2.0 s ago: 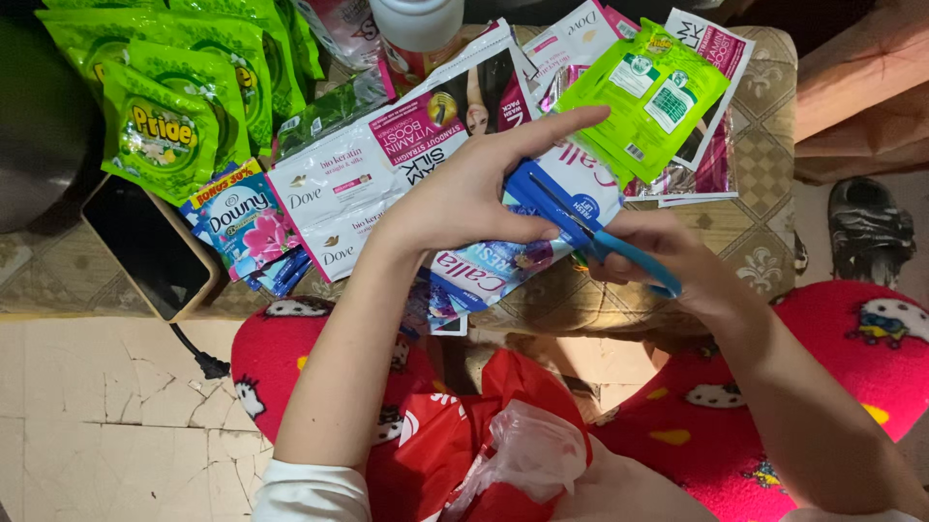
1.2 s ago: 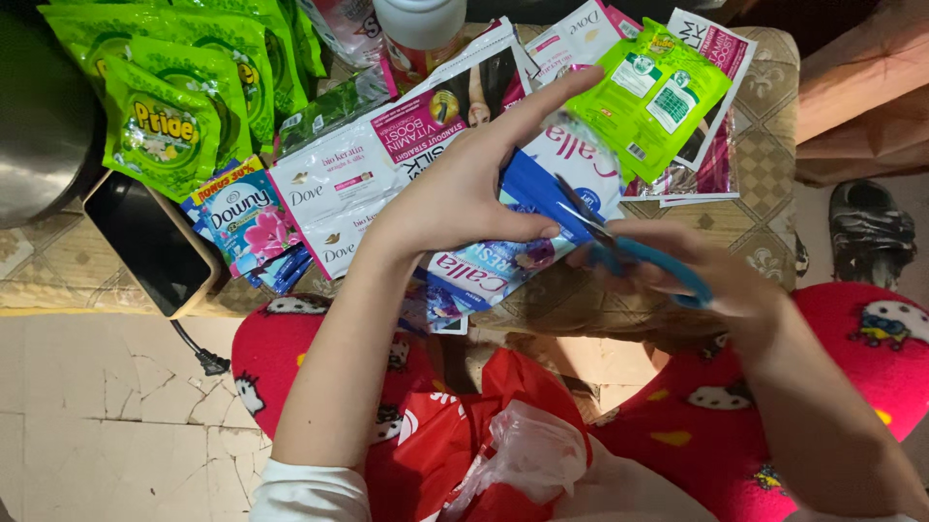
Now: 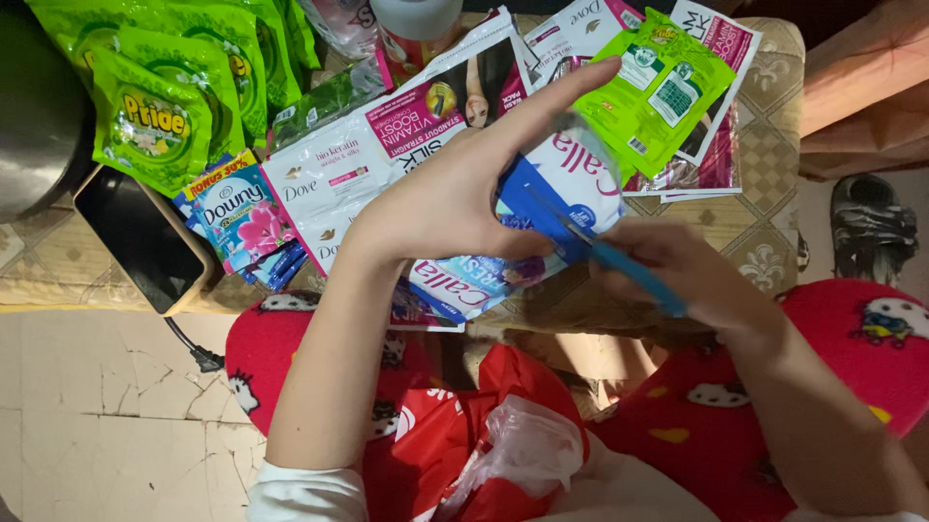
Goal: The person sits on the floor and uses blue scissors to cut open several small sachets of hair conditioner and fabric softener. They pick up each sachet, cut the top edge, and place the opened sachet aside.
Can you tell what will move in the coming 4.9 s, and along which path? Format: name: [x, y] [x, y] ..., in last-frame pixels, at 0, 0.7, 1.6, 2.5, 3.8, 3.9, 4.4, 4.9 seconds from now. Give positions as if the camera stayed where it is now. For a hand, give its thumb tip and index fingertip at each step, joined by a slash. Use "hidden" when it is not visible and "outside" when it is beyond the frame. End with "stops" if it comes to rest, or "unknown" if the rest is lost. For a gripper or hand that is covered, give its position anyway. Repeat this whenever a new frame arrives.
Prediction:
blue scissors: [602, 251] [605, 241] [615, 242] [656, 218] [629, 234] [619, 238] [621, 236] [627, 238]
single blue Calla sachet: [578, 167] [575, 164] [582, 145] [588, 141] [590, 153] [590, 143] [583, 138] [593, 133]
strip of two blue Calla sachets: [453, 290] [462, 281] [474, 285] [508, 256] [493, 266] stops
left hand: [543, 246]/[595, 70] [541, 232]/[588, 60] [553, 243]/[587, 74] [571, 209]/[556, 77] [570, 224]/[567, 133] [570, 225]/[571, 134] [572, 227]/[579, 133] [575, 227]/[580, 123]
right hand: [609, 282]/[589, 260] [606, 274]/[571, 255] [628, 269]/[592, 258] [700, 231]/[628, 245] [643, 261]/[596, 256] [627, 269]/[588, 248] [633, 266]/[586, 241] [646, 262]/[588, 229]

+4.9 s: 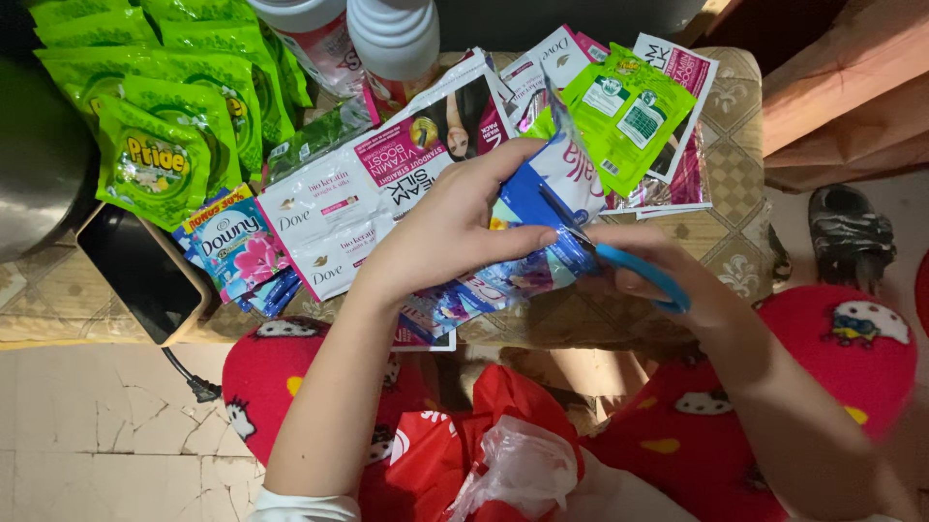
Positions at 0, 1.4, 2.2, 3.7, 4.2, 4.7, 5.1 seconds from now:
blue scissors: [604, 252] [587, 248] [578, 255] [573, 249] [565, 220] stops
single blue Calla sachet: [563, 157] [574, 144] [578, 150] [589, 173] [582, 141] stops
left hand: [551, 243]/[551, 147] [550, 243]/[559, 141] [540, 246]/[556, 145] [552, 255]/[573, 148] [548, 229]/[548, 143] [548, 228]/[553, 184] [546, 228]/[549, 197]
right hand: [621, 274]/[568, 246] [602, 274]/[563, 248] [580, 282]/[557, 249] [580, 273]/[553, 246] [576, 242]/[536, 214] [570, 242]/[539, 216] [570, 241]/[540, 223]

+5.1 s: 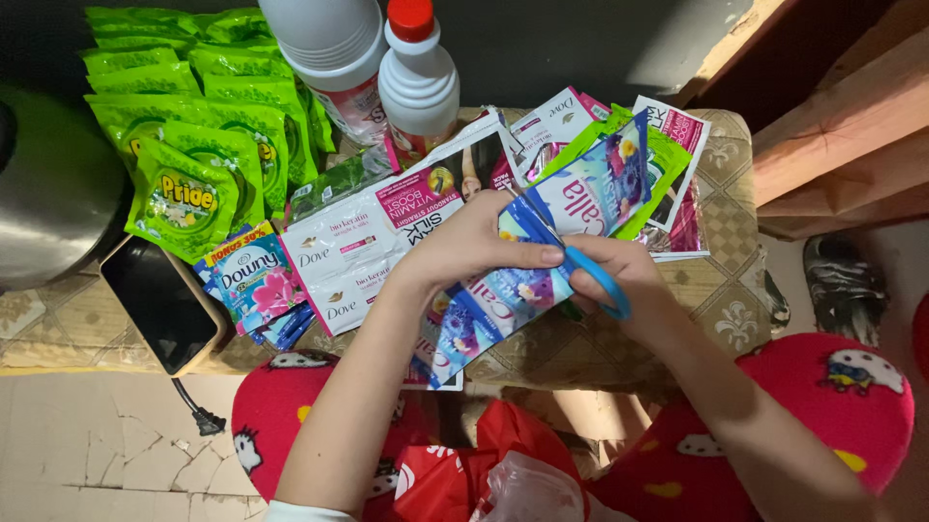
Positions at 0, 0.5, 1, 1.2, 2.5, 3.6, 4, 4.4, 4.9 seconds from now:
blue scissors: [569, 252] [565, 247] [562, 245] [569, 238] [648, 170] stops
single blue Calla sachet: [595, 184] [595, 188] [590, 191] [587, 195] [587, 195] [734, 133] [571, 246] [583, 234] [579, 217]
strip of two blue Calla sachets: [482, 309] [478, 308] [477, 310] [487, 306] [456, 252] [515, 164] [525, 173] stops
left hand: [556, 261]/[558, 233] [553, 263]/[566, 231] [550, 264]/[558, 229] [556, 256]/[551, 231] [450, 153]/[457, 172] [490, 186]/[435, 125] [529, 207]/[538, 222] [560, 206]/[537, 206] [554, 186]/[547, 198]
right hand: [578, 274]/[550, 256] [568, 265]/[541, 247] [562, 261]/[543, 254] [568, 252]/[551, 252] [623, 198]/[632, 173] [696, 135]/[699, 109] [561, 234]/[552, 228] [578, 201]/[564, 226] [591, 195]/[585, 204]

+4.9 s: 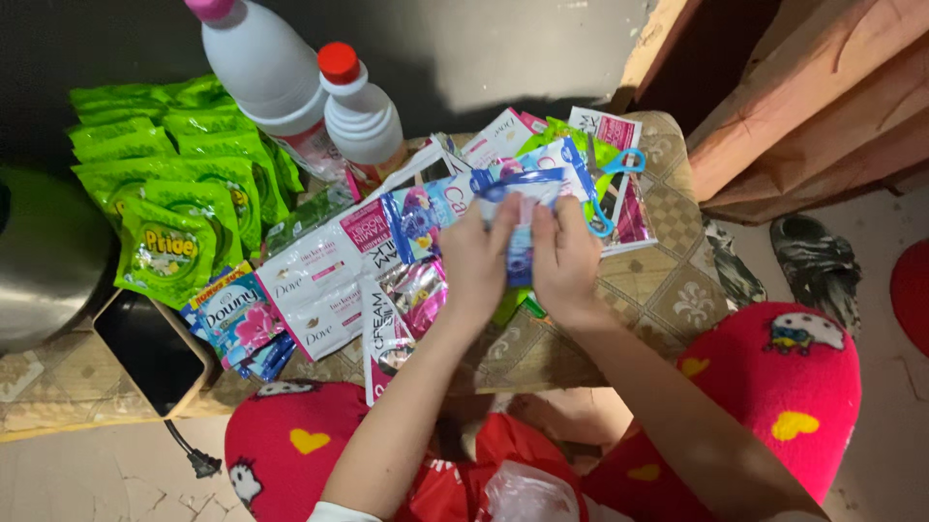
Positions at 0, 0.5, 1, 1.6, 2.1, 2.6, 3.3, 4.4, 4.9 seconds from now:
blue scissors: [602, 177] [602, 177] [602, 177] [602, 177] [602, 177] [602, 177] hidden [600, 187] [633, 181]
single blue Calla sachet: [520, 225] [523, 228] [524, 283] [240, 298] [140, 375] [215, 315] [239, 312] stops
strip of two blue Calla sachets: [483, 193] [483, 193] [483, 193] [483, 193] [483, 193] [483, 193] [494, 191] [465, 202] [473, 201]
left hand: [508, 202]/[506, 215] [514, 201]/[541, 190] [507, 236]/[525, 243] [237, 274]/[243, 285] [37, 371]/[58, 333] [260, 349]/[255, 337] [420, 226]/[408, 193] [461, 170]/[465, 156] [452, 187]/[425, 120]
right hand: [544, 208]/[542, 217] [533, 170]/[552, 125] [574, 186]/[600, 128] [294, 314]/[292, 290] [226, 321]/[228, 319] [259, 312]/[229, 294] [584, 191]/[592, 154] [599, 198]/[611, 141] [623, 174]/[640, 135]

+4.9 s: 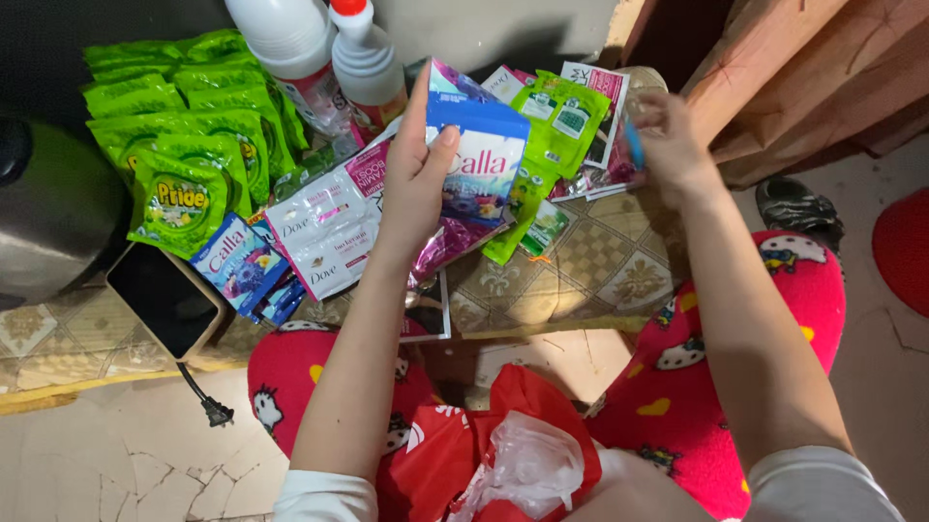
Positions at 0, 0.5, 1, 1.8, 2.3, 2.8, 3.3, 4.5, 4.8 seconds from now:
blue scissors: [633, 142] [594, 170] [627, 162] [584, 187] [584, 189] [585, 191] [608, 165] [696, 90] [636, 90]
strip of two blue Calla sachets: [476, 152] [545, 175] [498, 154] [495, 164] [495, 167] [502, 169] [510, 137] [618, 154] [562, 262]
left hand: [456, 134]/[429, 66] [536, 215]/[552, 176] [509, 173]/[516, 91] [508, 185]/[507, 94] [507, 191]/[509, 95] [517, 195]/[515, 92] [524, 174]/[464, 86] [547, 181]/[486, 97] [578, 245]/[583, 233]
right hand: [624, 135]/[641, 97] [572, 160]/[600, 133] [622, 187]/[637, 117] [593, 208]/[582, 180] [592, 213]/[579, 184] [596, 215]/[585, 189] [574, 204]/[587, 162] [651, 133]/[672, 94] [617, 135]/[618, 88]

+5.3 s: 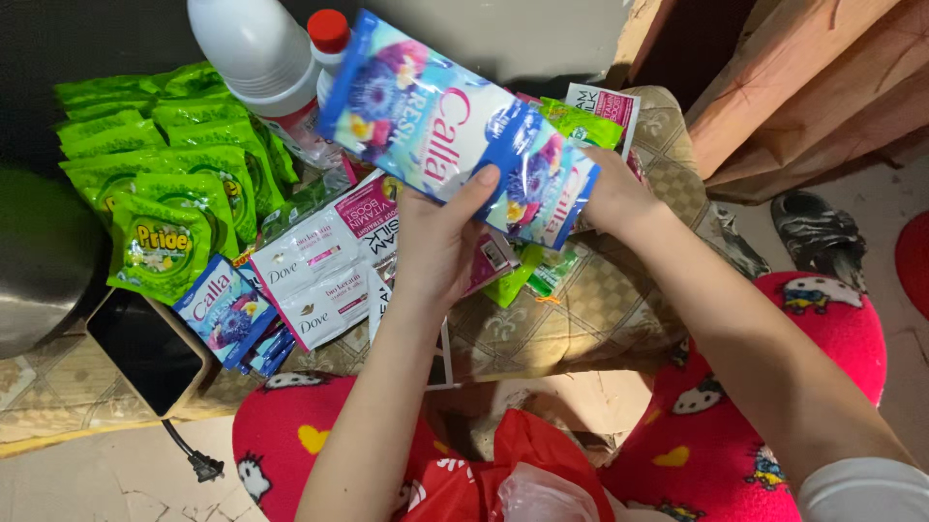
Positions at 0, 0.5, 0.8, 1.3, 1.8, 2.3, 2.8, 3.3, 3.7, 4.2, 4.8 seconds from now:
strip of two blue Calla sachets: [464, 138] [477, 160] [566, 213] [542, 262] [539, 276] [559, 265] [539, 272] [534, 277] [533, 290] [546, 307] [542, 291]
left hand: [496, 175]/[482, 136] [528, 209]/[517, 182] [541, 218]/[526, 169] [535, 211]/[523, 222] [533, 213]/[539, 234] [555, 234]/[542, 238] [544, 217]/[550, 230] [543, 220]/[551, 229] [554, 257]/[536, 254] [554, 247]/[557, 259] [561, 284]/[545, 269]
right hand: [553, 193]/[554, 175] [539, 163]/[529, 142] [559, 184]/[546, 172] [556, 217]/[549, 203] [554, 227]/[560, 214] [577, 243]/[573, 213] [560, 248]/[573, 232] [559, 253]/[564, 238] [564, 263]/[565, 246] [570, 271]/[574, 258] [584, 266]/[586, 243]

